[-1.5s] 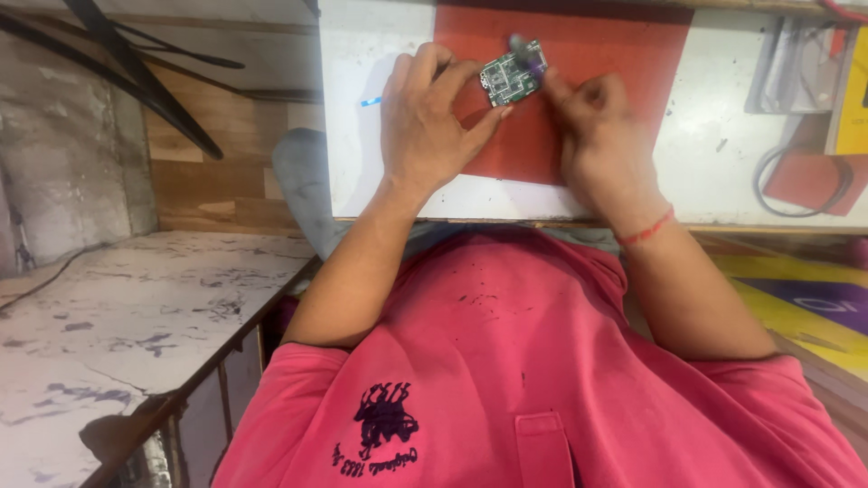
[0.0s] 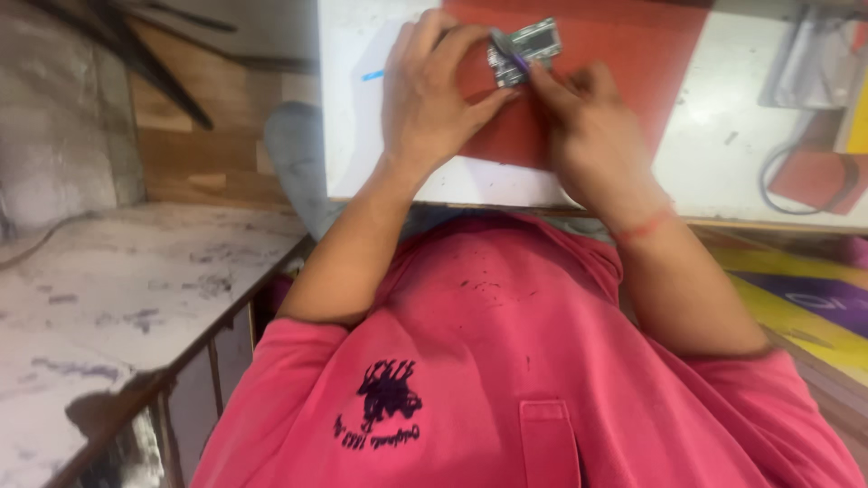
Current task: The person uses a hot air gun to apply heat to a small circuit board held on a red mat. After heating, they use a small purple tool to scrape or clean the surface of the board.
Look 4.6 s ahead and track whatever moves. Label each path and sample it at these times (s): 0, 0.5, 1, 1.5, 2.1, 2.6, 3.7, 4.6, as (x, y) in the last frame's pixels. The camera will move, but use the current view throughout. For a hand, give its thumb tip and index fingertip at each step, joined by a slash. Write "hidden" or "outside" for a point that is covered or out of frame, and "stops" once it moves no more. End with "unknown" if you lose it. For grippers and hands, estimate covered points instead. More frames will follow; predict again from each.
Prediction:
purple toothbrush: (522, 64) (548, 49) (547, 53) (541, 68) (563, 33) (561, 48) (525, 78) (528, 82)
left hand: (505, 95)/(482, 36) (505, 92)/(483, 47) (506, 93)/(480, 56) (508, 94)/(483, 55) (510, 93)/(485, 57) (509, 90)/(482, 51) (510, 88)/(483, 56) (509, 90)/(487, 47)
right hand: (566, 129)/(531, 82) (578, 125)/(541, 75) (582, 123)/(551, 70) (583, 107)/(561, 64) (590, 108)/(563, 56) (585, 119)/(563, 69) (586, 112)/(550, 66) (594, 105)/(558, 59)

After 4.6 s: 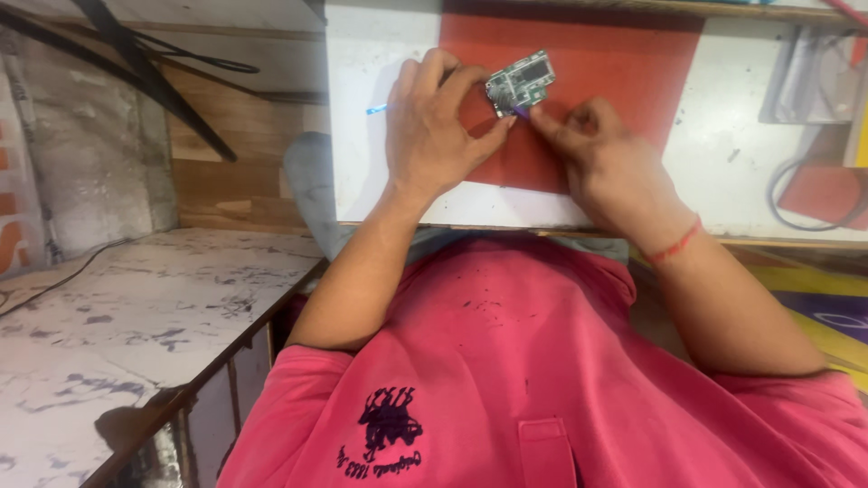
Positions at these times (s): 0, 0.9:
purple toothbrush: (523, 111) (548, 78)

